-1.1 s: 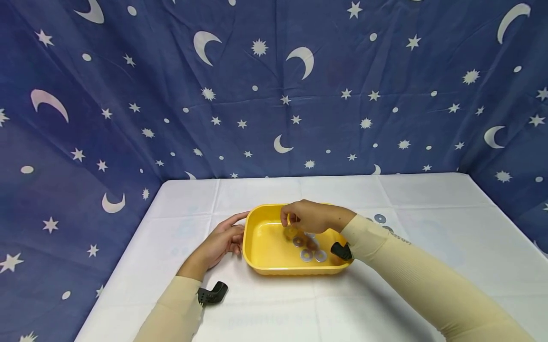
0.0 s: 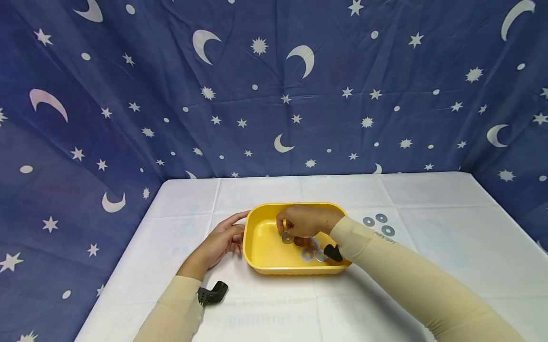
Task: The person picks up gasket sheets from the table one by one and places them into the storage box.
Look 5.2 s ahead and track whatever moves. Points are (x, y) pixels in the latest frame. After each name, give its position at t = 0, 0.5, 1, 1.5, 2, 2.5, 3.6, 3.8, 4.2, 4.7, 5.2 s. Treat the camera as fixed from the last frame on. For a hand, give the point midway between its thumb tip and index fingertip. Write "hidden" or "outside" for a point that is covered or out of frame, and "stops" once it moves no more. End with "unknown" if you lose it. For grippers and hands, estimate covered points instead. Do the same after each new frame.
right hand: (284, 236) (285, 236) (285, 236) (286, 236) (304, 223) (335, 220) (371, 222) (374, 222) (382, 224) (386, 228) (386, 231)

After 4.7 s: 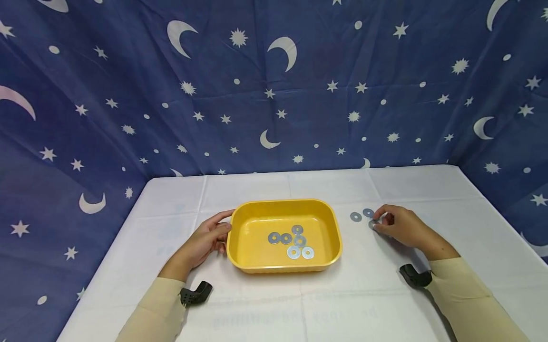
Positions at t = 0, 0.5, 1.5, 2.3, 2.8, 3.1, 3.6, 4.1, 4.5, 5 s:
silver metal washer: (375, 224) (375, 225) (372, 225) (350, 222) (315, 220) (296, 225) (281, 235) (276, 245) (275, 250) (275, 252)
right hand: (373, 224) (373, 227) (370, 226) (348, 222) (313, 222) (295, 225) (279, 234) (274, 241) stops

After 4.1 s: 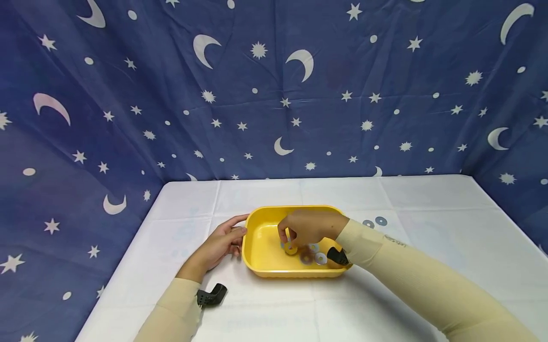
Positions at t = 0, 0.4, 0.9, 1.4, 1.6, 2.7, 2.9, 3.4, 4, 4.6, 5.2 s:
right hand: (288, 245) (286, 252) (288, 249) (298, 234) (311, 226) (370, 220) (375, 221) stops

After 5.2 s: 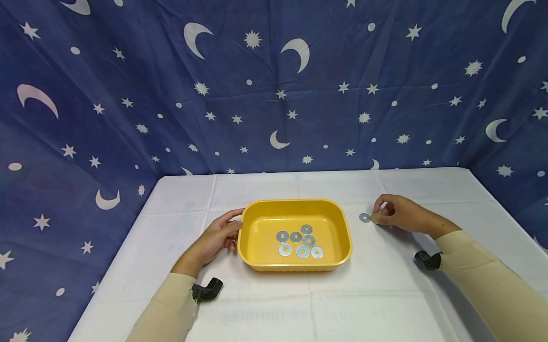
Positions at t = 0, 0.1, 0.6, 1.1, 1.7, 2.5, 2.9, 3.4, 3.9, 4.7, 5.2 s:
silver metal washer: (377, 218) (375, 219) (370, 222) (353, 215) (322, 214) (298, 226) (295, 225) (292, 228) stops
right hand: (373, 217) (372, 217) (368, 220) (351, 215) (320, 213) (296, 226) (293, 224) (290, 229) (289, 228) (319, 201) (356, 205)

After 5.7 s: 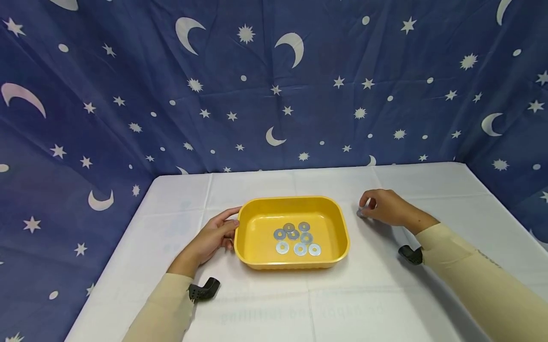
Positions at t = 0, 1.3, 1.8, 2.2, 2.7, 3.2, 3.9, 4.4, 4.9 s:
silver metal washer: (362, 213) (362, 213) (362, 214) (358, 216) (357, 216) (351, 209) (318, 221) (315, 231) (316, 234)
right hand: (361, 212) (361, 214) (359, 215) (357, 215) (356, 214) (351, 208) (316, 220) (311, 231) (314, 231)

